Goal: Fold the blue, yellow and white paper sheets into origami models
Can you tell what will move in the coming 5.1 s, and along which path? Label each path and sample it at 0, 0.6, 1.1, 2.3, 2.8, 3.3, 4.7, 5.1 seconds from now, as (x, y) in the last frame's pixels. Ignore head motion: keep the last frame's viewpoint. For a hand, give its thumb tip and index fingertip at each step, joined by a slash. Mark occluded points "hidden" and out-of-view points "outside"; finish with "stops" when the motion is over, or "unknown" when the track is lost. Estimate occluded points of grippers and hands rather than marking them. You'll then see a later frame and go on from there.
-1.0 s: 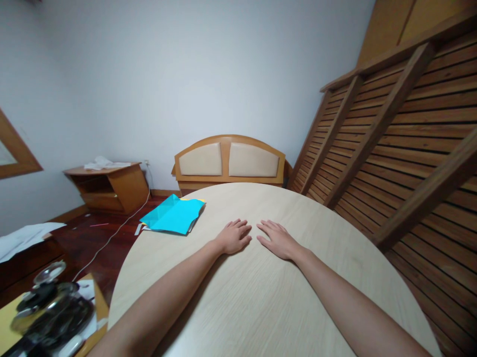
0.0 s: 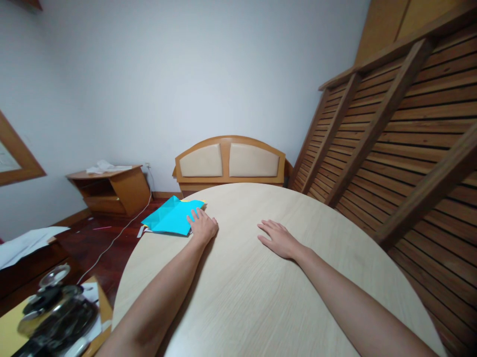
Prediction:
blue paper sheet: (174, 216) (174, 217) (187, 213) (263, 243) (260, 253) (263, 250) (259, 241) (264, 235)
left hand: (213, 219)/(202, 210) (213, 218)/(203, 212) (222, 217)/(215, 206) (256, 246)/(255, 227) (253, 234)/(252, 228) (257, 238)/(253, 224) (254, 238)/(253, 227) (254, 237)/(257, 227)
right hand: (259, 237)/(258, 226) (259, 237)/(258, 226) (259, 237)/(258, 226) (266, 229)/(266, 228) (255, 240)/(253, 226) (265, 234)/(267, 223) (262, 245)/(260, 229) (268, 239)/(268, 226)

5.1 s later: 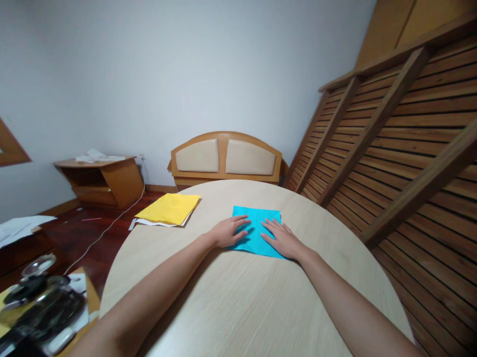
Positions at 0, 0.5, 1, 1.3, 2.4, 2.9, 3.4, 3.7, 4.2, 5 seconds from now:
blue paper sheet: (256, 231) (258, 230) (251, 226) (250, 229) (248, 231) (255, 222) (255, 220) (255, 218) (256, 219) (260, 232)
left hand: (246, 233)/(250, 223) (245, 241)/(249, 229) (241, 242)/(241, 227) (244, 239)/(242, 232) (240, 238)/(241, 222) (240, 250)/(245, 227) (234, 230)/(238, 229) (233, 223)/(233, 228) (233, 220)/(232, 221) (246, 244)/(253, 231)
right hand: (260, 235)/(261, 223) (273, 233)/(272, 222) (262, 255)/(259, 229) (262, 247)/(259, 232) (262, 263)/(256, 232) (269, 243)/(266, 229) (272, 237)/(267, 230) (275, 234)/(270, 226) (278, 225)/(275, 218) (276, 224)/(272, 215)

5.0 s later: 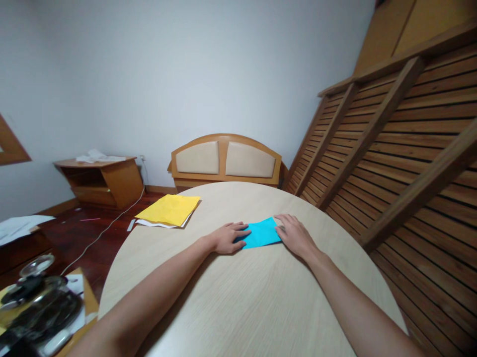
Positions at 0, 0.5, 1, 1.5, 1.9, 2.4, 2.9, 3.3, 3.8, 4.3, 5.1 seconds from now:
blue paper sheet: (259, 234) (256, 237) (257, 234) (258, 245) (256, 249) (253, 249) (250, 240) (251, 239) (250, 235) (255, 231) (255, 229)
left hand: (246, 246)/(252, 233) (247, 251)/(254, 234) (248, 247)/(254, 232) (251, 239)/(252, 242) (247, 245)/(251, 231) (245, 239)/(247, 227) (241, 234)/(245, 227) (242, 235)/(247, 234) (246, 237)/(248, 238) (249, 258)/(254, 236) (248, 245)/(249, 241)
right hand: (275, 227)/(271, 218) (260, 238)/(262, 226) (253, 243)/(251, 229) (267, 236)/(262, 230) (260, 243)/(256, 235) (259, 250)/(254, 241) (261, 272)/(253, 238) (261, 269)/(253, 238) (259, 255)/(255, 242) (264, 246)/(260, 239) (265, 242)/(261, 239)

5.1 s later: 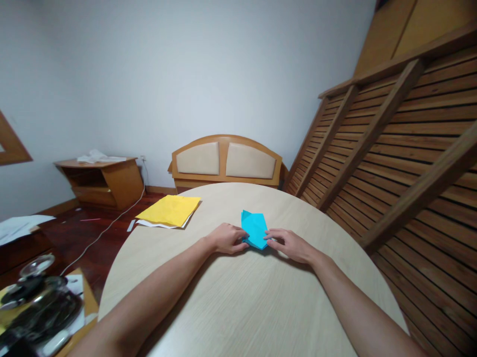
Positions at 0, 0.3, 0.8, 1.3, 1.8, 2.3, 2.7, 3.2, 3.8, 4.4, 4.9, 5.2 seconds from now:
blue paper sheet: (255, 230) (255, 229) (256, 228) (255, 229) (255, 234) (253, 240) (253, 243) (257, 239) (258, 237) (256, 234) (255, 232) (255, 225)
left hand: (248, 246)/(249, 241) (247, 240)/(242, 242) (245, 230)/(242, 233) (245, 231)/(242, 206) (247, 238)/(251, 230) (249, 249)/(254, 233) (250, 252)/(257, 237) (247, 242)/(250, 229) (248, 245)/(254, 239) (246, 243)/(251, 221) (243, 225)/(246, 225) (239, 218)/(240, 218)
right hand: (266, 243)/(261, 240) (266, 241)/(262, 241) (267, 238)/(260, 237) (263, 236)/(263, 233) (263, 240)/(261, 229) (256, 243)/(255, 230) (254, 244)/(252, 228) (261, 241)/(264, 227) (260, 242)/(267, 226) (265, 231)/(263, 228) (258, 236)/(261, 230) (263, 228)/(267, 229)

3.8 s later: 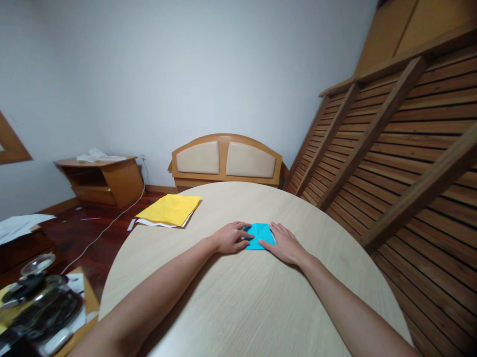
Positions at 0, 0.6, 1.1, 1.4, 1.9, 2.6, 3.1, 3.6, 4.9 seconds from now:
blue paper sheet: (259, 236) (256, 233) (256, 231) (256, 224) (258, 224) (259, 243) (265, 244) (267, 246) (267, 252)
left hand: (249, 244)/(255, 239) (247, 243)/(252, 220) (244, 224)/(247, 224) (240, 217)/(241, 217) (236, 212)/(236, 213) (243, 220)/(241, 218) (248, 231)/(246, 217) (246, 232)/(250, 229) (253, 239)/(254, 234)
right hand: (260, 241)/(268, 225) (266, 230)/(264, 227) (259, 235)/(261, 230) (264, 227)/(268, 229) (273, 220)/(275, 221) (268, 231)/(268, 225) stops

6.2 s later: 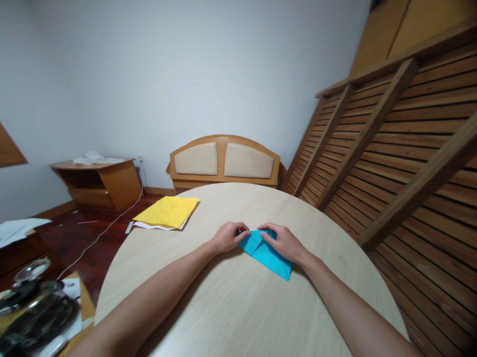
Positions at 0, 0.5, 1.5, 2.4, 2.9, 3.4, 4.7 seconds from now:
blue paper sheet: (265, 253) (266, 259) (256, 245) (251, 237) (250, 237) stops
left hand: (250, 233)/(250, 235) (251, 241)/(252, 243) (248, 228)/(247, 231) (246, 222)/(242, 227) (245, 222)/(241, 226) (246, 219)/(245, 221) (247, 220)/(246, 221)
right hand: (261, 233)/(255, 229) (261, 239)/(255, 235) (265, 233)/(266, 218) (262, 232)/(259, 228) (265, 230)/(262, 234) (275, 241)/(257, 232) (259, 246)/(253, 226)

